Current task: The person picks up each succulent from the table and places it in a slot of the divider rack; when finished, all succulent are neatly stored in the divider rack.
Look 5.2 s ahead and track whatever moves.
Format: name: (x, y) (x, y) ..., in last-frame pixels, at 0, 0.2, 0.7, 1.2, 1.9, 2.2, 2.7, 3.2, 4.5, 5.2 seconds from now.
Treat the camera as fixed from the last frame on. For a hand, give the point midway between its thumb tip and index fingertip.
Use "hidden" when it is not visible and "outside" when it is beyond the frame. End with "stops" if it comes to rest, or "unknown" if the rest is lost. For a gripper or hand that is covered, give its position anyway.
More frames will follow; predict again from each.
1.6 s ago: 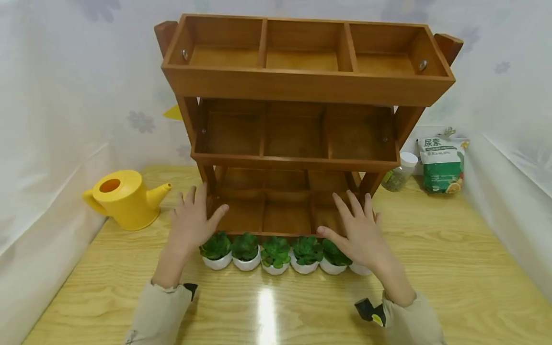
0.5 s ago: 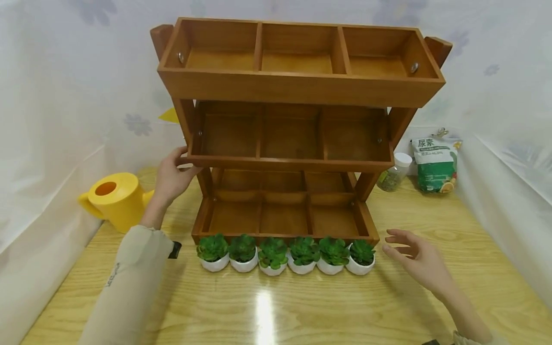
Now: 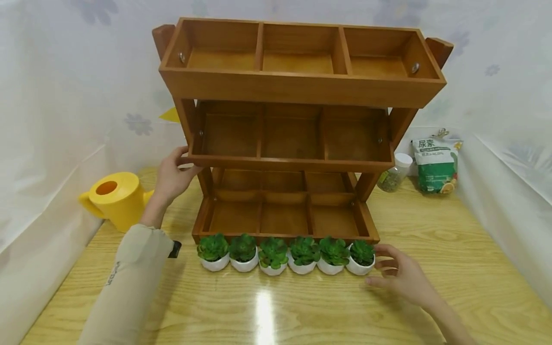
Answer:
small spiky succulent in white pot: (361, 258) (361, 258) (361, 257) (365, 261) (371, 230) (356, 214) (342, 209) (333, 210) (329, 217) (328, 219)
right hand: (370, 263) (365, 259) (360, 256) (366, 260) (371, 226) (356, 209) (343, 204) (337, 203) (333, 211) (346, 225)

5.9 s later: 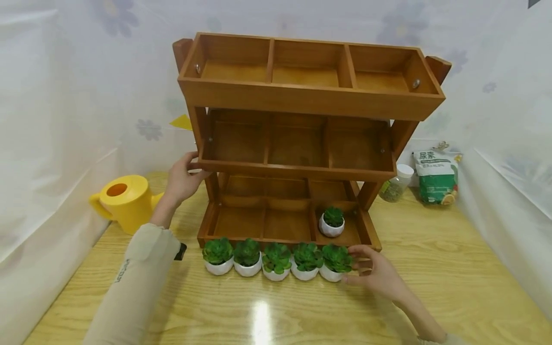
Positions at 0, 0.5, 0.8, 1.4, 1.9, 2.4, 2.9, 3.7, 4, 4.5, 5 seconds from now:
leafy green succulent in white pot: (336, 263) (335, 262) (336, 262) (340, 267) (344, 261) (337, 234) (312, 216) (289, 213) (286, 216) stops
right hand: (348, 263) (337, 265) (338, 266) (340, 266) (345, 257) (342, 229) (318, 212) (293, 206) (288, 209) (285, 214) (286, 218)

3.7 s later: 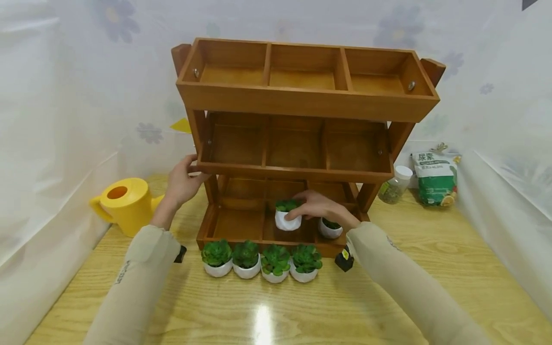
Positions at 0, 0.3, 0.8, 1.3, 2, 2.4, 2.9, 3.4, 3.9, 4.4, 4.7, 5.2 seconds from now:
right hand: (291, 207) (287, 211) (284, 215) (285, 220) (298, 207) (297, 226) (316, 247) (320, 267) (310, 267) (307, 266) (307, 267) (309, 271)

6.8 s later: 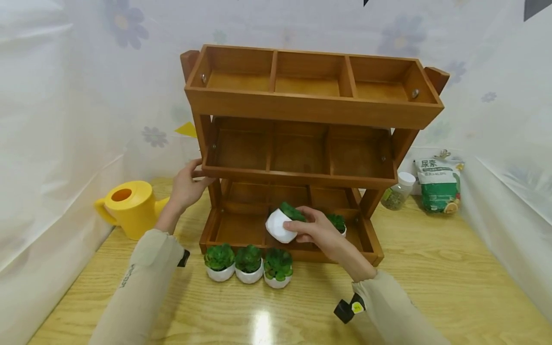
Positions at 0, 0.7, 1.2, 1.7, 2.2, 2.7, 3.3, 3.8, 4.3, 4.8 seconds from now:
green rosette succulent in white pot: (284, 222) (260, 217) (241, 216) (237, 219) stops
right hand: (288, 220) (262, 210) (244, 208) (239, 215) (238, 218) (241, 219) (267, 221) (292, 252) (287, 272) (279, 270)

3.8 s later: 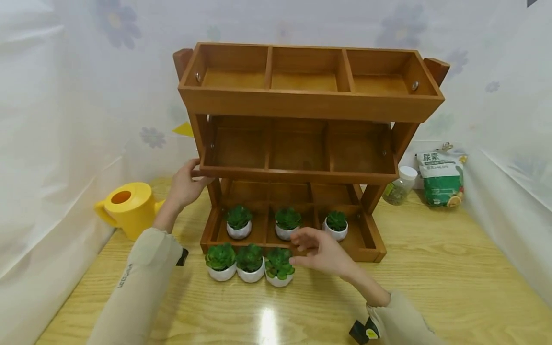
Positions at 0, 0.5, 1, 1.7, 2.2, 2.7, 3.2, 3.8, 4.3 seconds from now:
bright green succulent in white pot: (279, 267) (279, 267) (280, 267) (281, 268) (284, 257) (292, 228) (311, 177) (331, 151) (351, 142)
right hand: (293, 251) (288, 270) (280, 269) (283, 271) (287, 256) (296, 228) (316, 177) (338, 148) (357, 140)

